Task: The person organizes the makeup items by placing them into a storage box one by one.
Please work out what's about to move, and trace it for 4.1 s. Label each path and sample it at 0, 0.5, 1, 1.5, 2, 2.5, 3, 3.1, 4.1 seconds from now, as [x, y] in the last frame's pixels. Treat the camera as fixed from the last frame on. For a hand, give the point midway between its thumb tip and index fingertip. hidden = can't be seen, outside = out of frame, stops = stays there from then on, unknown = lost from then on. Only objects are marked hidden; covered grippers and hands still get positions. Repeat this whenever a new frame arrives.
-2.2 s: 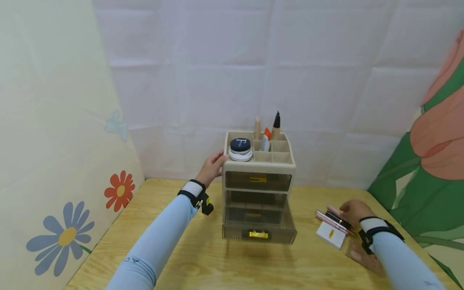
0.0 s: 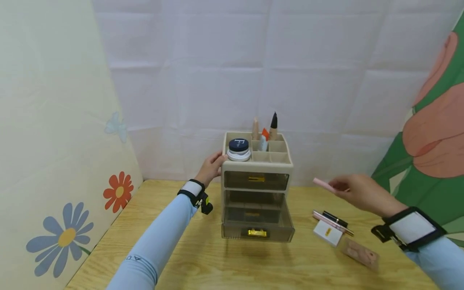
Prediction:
pale pink makeup tube: [328, 187] [290, 195] [261, 203] [252, 213] [250, 219] [251, 220] [251, 222] [252, 223] [253, 225]
right hand: [340, 191] [301, 198] [274, 206] [265, 213] [265, 219] [267, 221] [267, 222] [266, 222] [307, 194]

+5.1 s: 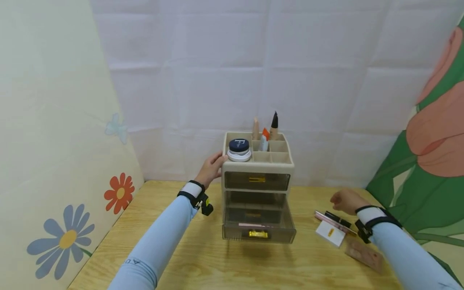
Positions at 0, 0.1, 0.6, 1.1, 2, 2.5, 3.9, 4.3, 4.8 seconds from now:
black lipstick with gold band: [338, 219] [338, 219] [338, 219] [334, 217] [338, 204] [325, 189] [250, 210] [251, 214] [254, 220]
right hand: [344, 206] [345, 208] [346, 215] [346, 218] [350, 205] [335, 190] [261, 211] [260, 214] [262, 219]

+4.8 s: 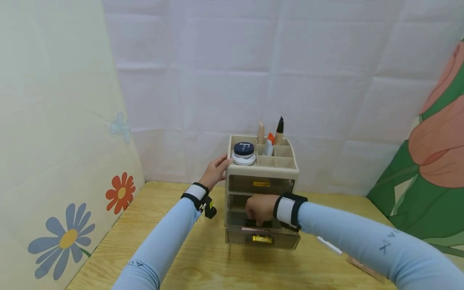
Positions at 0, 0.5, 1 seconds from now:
right hand: [265, 224] [265, 222] [273, 210]

